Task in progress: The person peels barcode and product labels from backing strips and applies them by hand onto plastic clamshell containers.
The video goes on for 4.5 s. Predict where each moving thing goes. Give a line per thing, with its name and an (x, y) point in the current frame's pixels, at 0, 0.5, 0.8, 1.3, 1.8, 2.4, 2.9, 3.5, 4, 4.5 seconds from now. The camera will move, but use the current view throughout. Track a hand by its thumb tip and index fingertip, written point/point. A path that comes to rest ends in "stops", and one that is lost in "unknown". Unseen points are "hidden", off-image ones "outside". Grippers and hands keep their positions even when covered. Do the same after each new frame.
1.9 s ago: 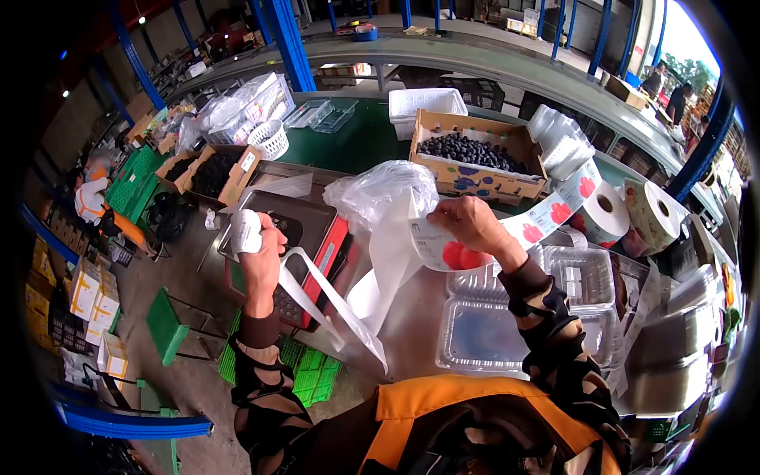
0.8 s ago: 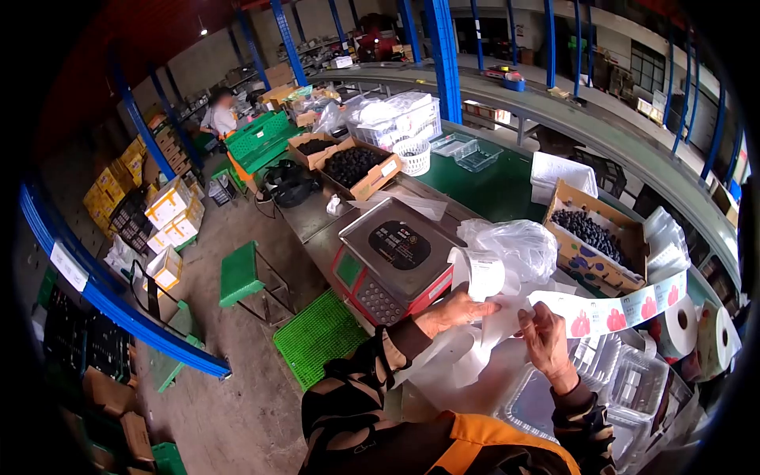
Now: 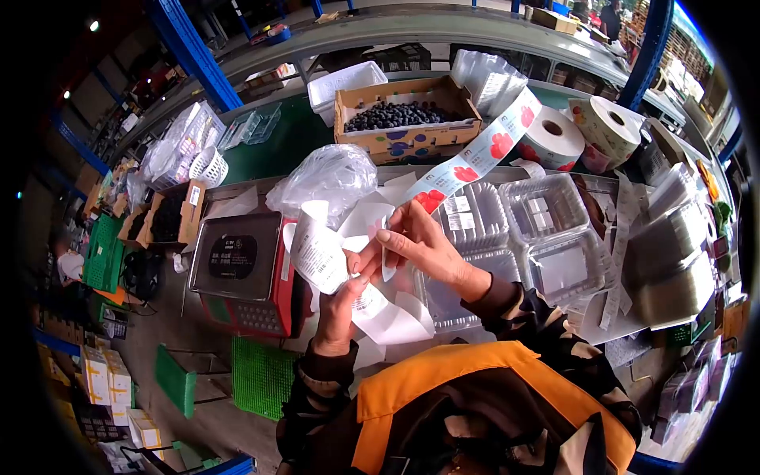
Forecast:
white barcode label strip: (323, 259) (362, 265) (345, 280) (386, 296) (422, 301) (389, 282) (400, 234) (377, 256) (406, 244) (403, 250)
cherry tomato product label: (389, 247) (440, 269) (490, 279) (467, 290) (466, 287) (469, 285) (473, 255) (594, 226) (563, 263) (563, 263)
clear plastic clamshell container: (468, 254) (468, 254) (468, 254) (468, 254) (468, 254) (468, 254) (470, 244) (571, 204) (556, 238) (557, 235)
left hand: (359, 278)/(352, 269) (381, 277)/(381, 270) (373, 288)/(370, 282) (413, 309)/(414, 301) (441, 316)/(456, 296) (415, 295)/(415, 289) (417, 244)/(417, 236) (389, 239)/(389, 232) (395, 232)/(414, 203) (397, 248)/(408, 246)
right hand: (390, 230)/(398, 226) (467, 258)/(459, 255) (506, 267)/(503, 263) (481, 280)/(483, 274) (485, 283)/(496, 267) (481, 326)/(466, 298) (472, 274)/(462, 261) (609, 240)/(610, 236) (569, 243)/(572, 237) (434, 267)/(431, 244)

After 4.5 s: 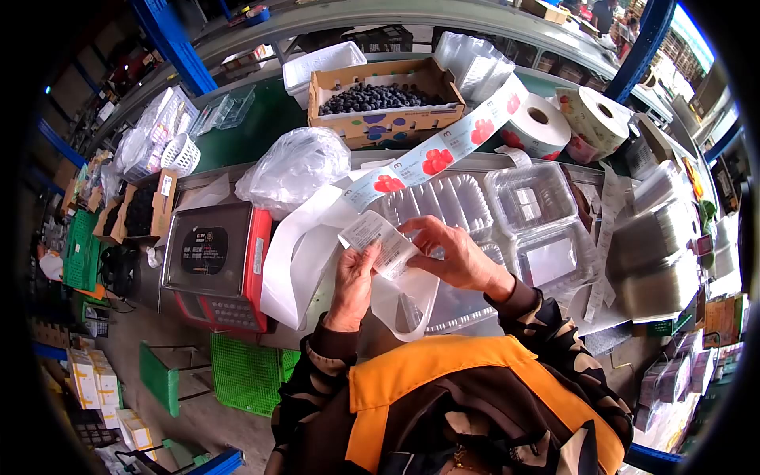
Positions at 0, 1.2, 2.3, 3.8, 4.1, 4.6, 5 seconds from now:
white barcode label strip: (380, 246) (371, 239) (386, 241) (307, 198) (308, 196) (294, 197) (226, 223)
long cherry tomato label strip: (430, 160) (430, 160) (430, 160) (423, 160) (430, 150) (461, 138) (464, 158)
cherry tomato product label: (378, 188) (378, 188) (378, 188) (379, 185) (383, 168) (420, 172) (495, 200)
small white barcode sticker: hidden hidden (413, 257) (408, 212) (417, 213) (432, 214) (444, 215)
left hand: (374, 242)/(385, 240) (375, 249)/(367, 235) (386, 258)/(391, 249) (341, 201)/(337, 198) (354, 200)/(350, 198) (329, 201)/(322, 192) (285, 209)/(277, 205)
right hand: (413, 265)/(410, 240) (418, 237)/(418, 234) (427, 265)/(427, 258) (404, 213)/(408, 206) (361, 202)/(376, 192) (443, 164)/(443, 176) (507, 185)/(507, 195)

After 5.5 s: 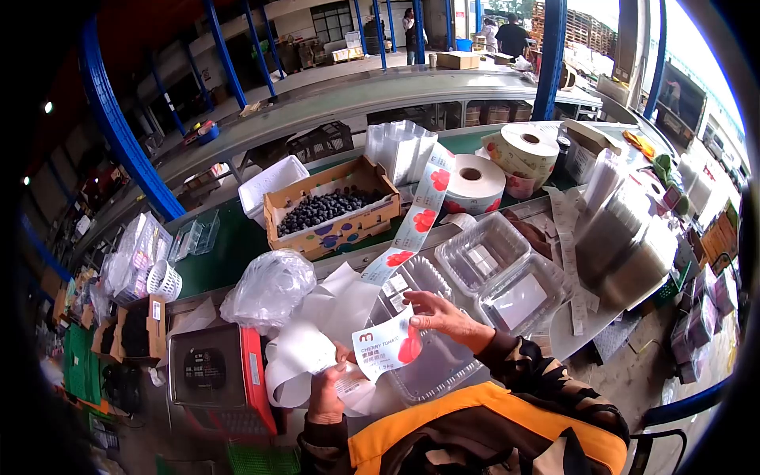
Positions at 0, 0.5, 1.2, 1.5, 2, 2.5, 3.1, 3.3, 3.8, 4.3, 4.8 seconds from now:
white barcode label strip: (311, 359) (311, 363) (386, 371) (352, 364) (313, 314) (320, 341) (305, 355) (319, 358) (339, 340) (362, 336) (370, 345)
cherry tomato product label: (387, 344) (457, 322) (435, 358) (438, 354) (433, 354) (415, 332) (534, 250) (535, 294) (524, 299) stops
clear plastic clamshell container: (420, 330) (420, 330) (420, 330) (420, 330) (420, 330) (410, 316) (502, 229) (511, 273) (508, 279) (501, 277) (501, 277)
small white barcode sticker: (394, 285) (394, 285) (394, 285) (394, 285) (394, 285) (393, 282) (451, 210) hidden hidden hidden hidden
small white barcode sticker: (404, 299) (404, 299) (404, 299) (404, 299) (404, 299) (401, 296) (461, 217) hidden hidden hidden hidden
left hand: (344, 366)/(340, 359) (349, 364)/(345, 362) (410, 385)/(408, 383) (391, 379)/(387, 379) (340, 319)/(335, 318) (350, 340)/(345, 337) (324, 338)/(323, 334) (314, 333)/(322, 321) (317, 320)/(335, 297) (348, 327)/(363, 312) (367, 351)/(369, 343)
right hand: (411, 322)/(405, 301) (471, 312)/(470, 310) (444, 351)/(449, 328) (467, 338)/(469, 318) (454, 382)/(431, 374) (421, 334)/(414, 328) (558, 252)/(553, 252) (552, 302)/(551, 301) (559, 292)/(575, 287) (388, 350)/(391, 334) (404, 351)/(403, 347)

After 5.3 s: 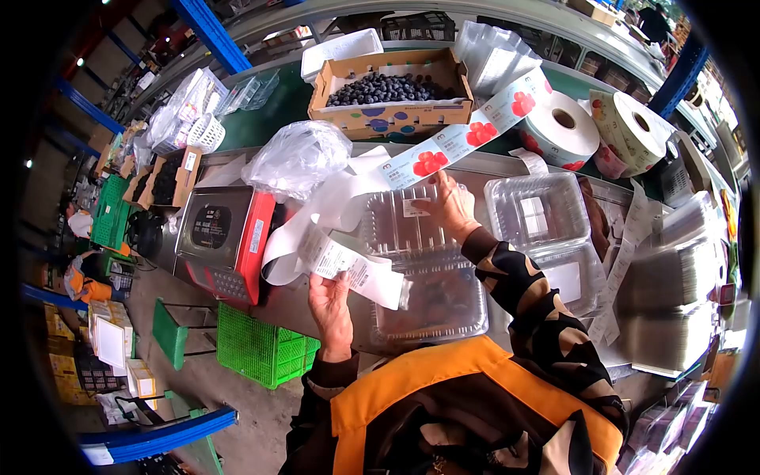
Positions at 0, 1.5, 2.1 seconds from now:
white barcode label strip: (350, 267) (371, 289) (371, 281)
left hand: (344, 274)/(332, 257) (356, 285)/(366, 275) (358, 281)/(369, 276)
right hand: (422, 201)/(435, 182) (385, 301)/(381, 285) (394, 297)/(383, 286)

